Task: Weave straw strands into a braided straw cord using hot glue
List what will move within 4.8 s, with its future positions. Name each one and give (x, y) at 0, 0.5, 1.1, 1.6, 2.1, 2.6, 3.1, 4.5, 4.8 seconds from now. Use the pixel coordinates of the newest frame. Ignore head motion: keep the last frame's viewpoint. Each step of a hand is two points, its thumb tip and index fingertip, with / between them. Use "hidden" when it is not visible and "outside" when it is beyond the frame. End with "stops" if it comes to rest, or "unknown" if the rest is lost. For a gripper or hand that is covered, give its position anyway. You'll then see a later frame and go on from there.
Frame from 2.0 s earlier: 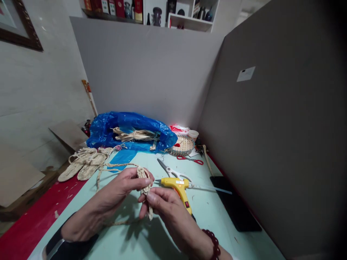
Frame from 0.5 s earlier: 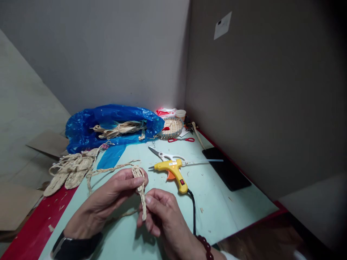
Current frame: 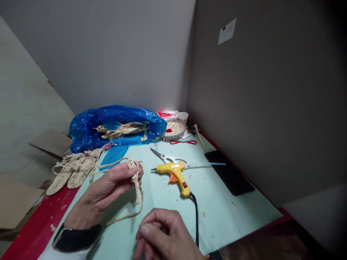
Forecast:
coiled braided straw piece with trailing cord: (135, 176) (136, 181) (150, 168) (147, 170) (149, 162) (145, 163) (145, 167) (142, 175) (141, 176)
left hand: (142, 168)/(140, 170) (146, 177)/(146, 186) (149, 171)/(151, 182) (146, 169)/(145, 183) (139, 165)/(138, 172) (130, 160)/(136, 163) (139, 174)/(141, 170) (140, 172)/(138, 178) (140, 173)/(137, 179)
right hand: (138, 225)/(141, 237) (151, 159)/(161, 168) (150, 156)/(150, 149) (149, 160)/(149, 162) (154, 151)/(155, 154) (152, 153)/(154, 156) (148, 156)/(151, 161) (145, 176)/(144, 178) (143, 175)/(143, 179)

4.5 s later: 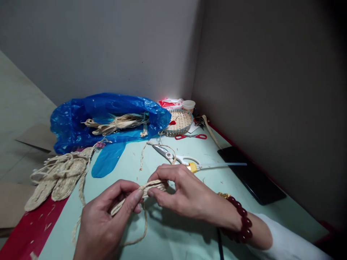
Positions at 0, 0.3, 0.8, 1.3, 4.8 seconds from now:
coiled braided straw piece with trailing cord: (145, 191) (143, 193) (147, 193) (153, 210) (138, 190)
yellow hot glue gun: (191, 168) (191, 168) (191, 168) hidden (190, 160)
left hand: (143, 189)/(139, 195) (142, 189)/(138, 196) (140, 188)/(139, 192) (145, 199)/(143, 209) (124, 186)/(128, 186)
right hand: (150, 193)/(148, 196) (147, 193)/(147, 197) (154, 179)/(154, 188) (156, 182)/(157, 193) (191, 175)/(193, 181)

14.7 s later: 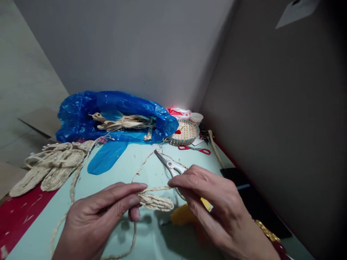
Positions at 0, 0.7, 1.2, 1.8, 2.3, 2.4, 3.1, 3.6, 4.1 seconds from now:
coiled braided straw piece with trailing cord: (151, 201) (148, 195) (145, 193) (150, 197) (156, 217) (155, 220) (150, 231) (141, 202) (134, 197)
left hand: (139, 191)/(141, 187) (133, 188)/(135, 182) (132, 186)/(132, 182) (145, 189)/(142, 185) (156, 204)/(158, 208) (158, 207)/(161, 208) (157, 209)/(157, 213) (137, 185)/(135, 184) (128, 188)/(124, 185)
right hand: (188, 190)/(172, 191) (184, 200)/(166, 192) (172, 208)/(162, 195) (172, 201)/(167, 193) (173, 212)/(167, 203) (174, 211)/(167, 205) (165, 207)/(154, 201) (148, 222)/(155, 227) (144, 219)/(137, 234)

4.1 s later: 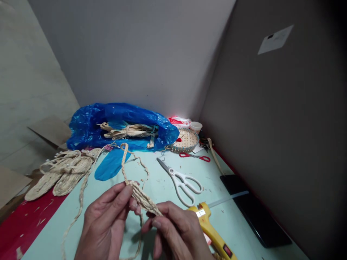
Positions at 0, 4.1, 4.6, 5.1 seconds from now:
coiled braided straw piece with trailing cord: (142, 198) (163, 213) (159, 210) (167, 217)
right hand: (151, 217)/(144, 233) (170, 191)/(170, 200) (164, 202)/(163, 201) (161, 203)/(167, 206)

